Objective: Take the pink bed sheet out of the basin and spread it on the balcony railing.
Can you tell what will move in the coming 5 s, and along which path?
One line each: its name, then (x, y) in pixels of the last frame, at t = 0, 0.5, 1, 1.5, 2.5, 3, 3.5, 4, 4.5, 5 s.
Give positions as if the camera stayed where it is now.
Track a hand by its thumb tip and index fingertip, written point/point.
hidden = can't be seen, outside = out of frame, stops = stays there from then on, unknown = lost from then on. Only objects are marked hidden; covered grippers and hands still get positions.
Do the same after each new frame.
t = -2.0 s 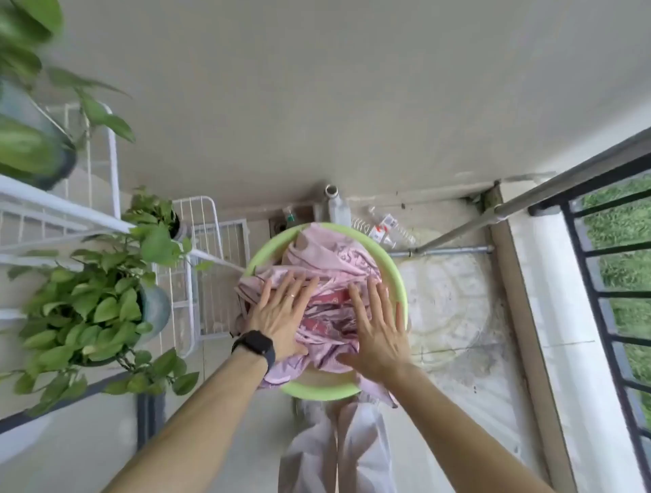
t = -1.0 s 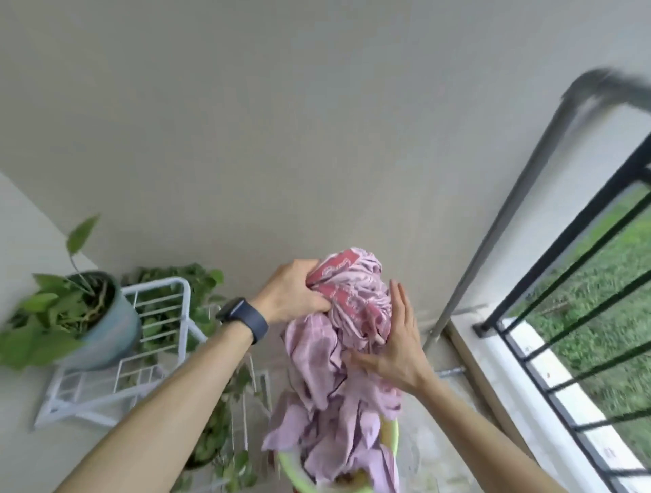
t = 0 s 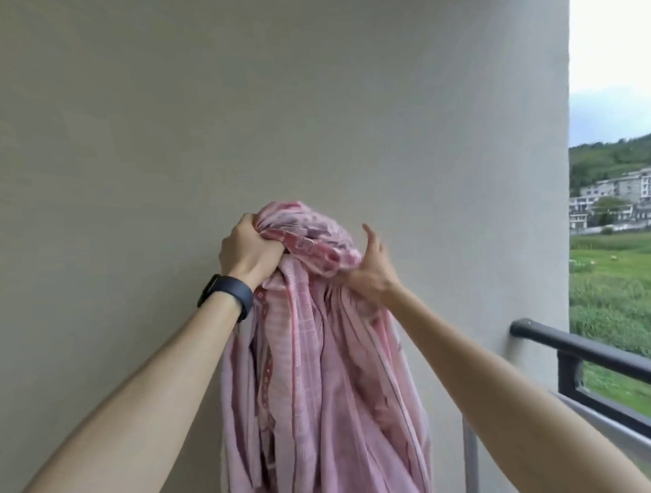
pink patterned bed sheet: (320, 351) (372, 348) (426, 380) (528, 431) hidden outside outside outside outside outside
left hand: (274, 235)/(271, 228) (348, 283)/(351, 267) (408, 283)/(402, 265) (504, 302)/(489, 269) unknown
right hand: (324, 274)/(359, 229) (401, 256)/(394, 243) (468, 259)/(461, 247) (589, 260)/(592, 247) outside outside (520, 371)/(534, 366) (565, 352)/(573, 358) (597, 420)/(593, 396) unknown

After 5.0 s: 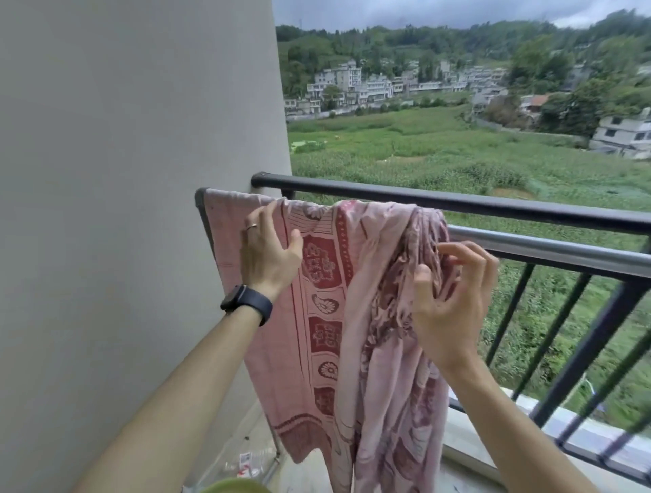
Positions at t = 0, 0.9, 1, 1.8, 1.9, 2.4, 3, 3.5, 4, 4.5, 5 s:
pink patterned bed sheet: (341, 325) (363, 322) (376, 329) (438, 363) (452, 361) (465, 355) (302, 275) (247, 261) (262, 276) (275, 272) (296, 274)
left hand: (295, 229)/(278, 203) (338, 218)/(324, 207) (332, 219)/(319, 209) (441, 226)/(426, 223) (441, 229)/(428, 219) (334, 278)/(335, 234) (224, 249)/(219, 252) (147, 204)/(142, 211) (182, 225)/(191, 228) (179, 190)/(192, 194) (193, 185)/(198, 190)
right hand: (419, 268)/(436, 247) (489, 201)/(485, 216) (560, 206)/(558, 216) outside outside (389, 265)/(384, 230) (209, 189)/(228, 191) (200, 147)/(199, 154) (196, 178)/(206, 191) (213, 193)/(229, 191) (240, 201)/(262, 187)

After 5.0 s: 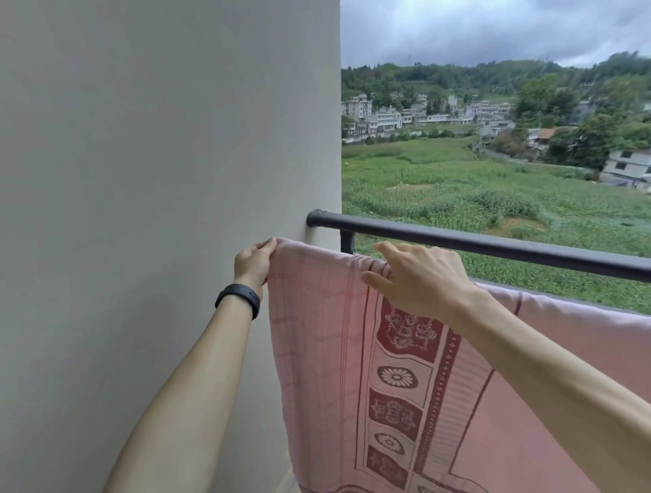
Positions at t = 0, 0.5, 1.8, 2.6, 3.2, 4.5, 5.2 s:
pink patterned bed sheet: (458, 386) (558, 439) outside outside outside hidden hidden
left hand: (277, 238)/(279, 243) (328, 242)/(324, 258) outside outside outside unknown
right hand: (361, 270)/(378, 249) (448, 298)/(481, 288) outside unknown

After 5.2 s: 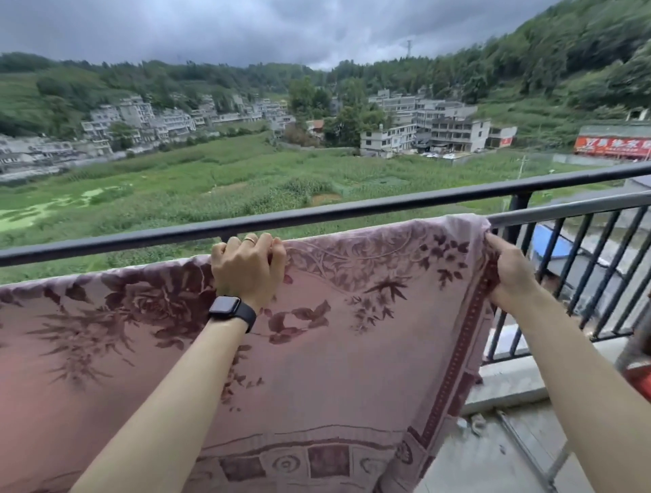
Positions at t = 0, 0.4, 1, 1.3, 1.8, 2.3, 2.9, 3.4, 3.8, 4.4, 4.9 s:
pink patterned bed sheet: (270, 366) (286, 366) (378, 356) (403, 340) (449, 337) (484, 322) (499, 313) (590, 310) (603, 312) (632, 291) (594, 261)
left hand: (271, 243)/(263, 256) (379, 232)/(361, 243) (415, 223)/(399, 230) (422, 228)/(397, 233) (506, 203)/(480, 210) (513, 210)/(486, 222) (578, 202)/(555, 212) (626, 188)/(591, 198) (643, 194)/(612, 205) outside outside
right hand: (481, 232)/(454, 236) (488, 212)/(461, 236) (524, 230)/(521, 236) (585, 191)/(563, 203) (600, 212)/(563, 226) outside outside outside outside outside outside

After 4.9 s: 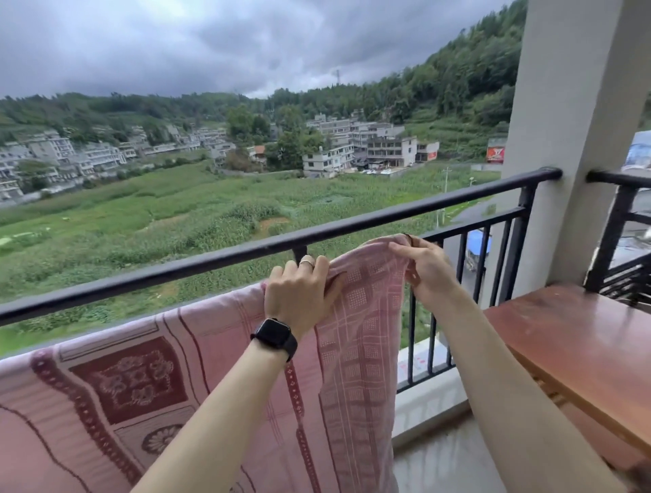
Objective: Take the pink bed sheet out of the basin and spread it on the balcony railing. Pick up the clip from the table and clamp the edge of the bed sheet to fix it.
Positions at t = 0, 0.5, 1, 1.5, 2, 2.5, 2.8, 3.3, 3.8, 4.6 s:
pink patterned bed sheet: (193, 391) (207, 381) (336, 385) (341, 384) (331, 376) (389, 352) (392, 343) (390, 357) (472, 322) (472, 322)
left hand: (337, 272)/(312, 274) (338, 276)/(314, 277) (397, 254)/(379, 255) (400, 246)/(391, 244) (402, 242)/(396, 240) (409, 246)/(411, 244) (403, 249)/(396, 249) (394, 253)/(379, 256) (490, 276)/(487, 276) (650, 404)/(648, 409)
right hand: (387, 248)/(384, 245) (389, 244)/(390, 255) (401, 273)/(397, 278) (387, 318)/(381, 306) (393, 328)/(388, 323) (402, 260)/(399, 258) (405, 250)/(401, 241) (407, 243)/(401, 238) (528, 307)/(520, 300) outside

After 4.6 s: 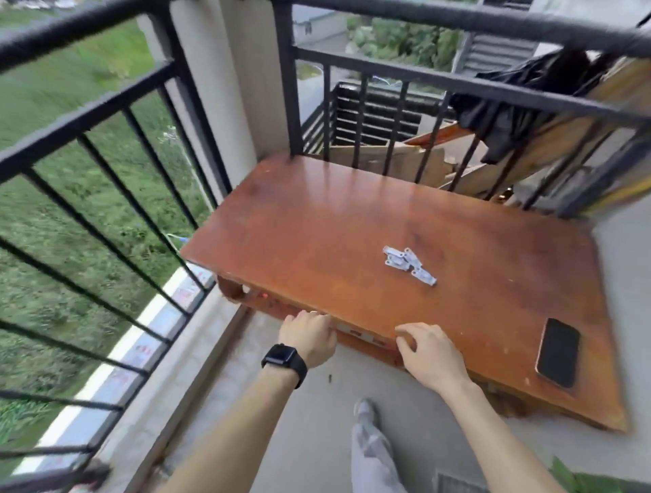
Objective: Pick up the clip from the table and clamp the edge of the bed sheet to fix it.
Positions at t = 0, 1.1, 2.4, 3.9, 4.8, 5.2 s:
white plastic clip: (424, 276) (415, 277) outside hidden hidden hidden
white plastic clip: (397, 264) (378, 262) hidden hidden outside outside
left hand: (331, 330)/(333, 329) (368, 280)/(368, 277) outside unknown
right hand: (402, 335)/(395, 328) (409, 286)/(415, 274) outside unknown

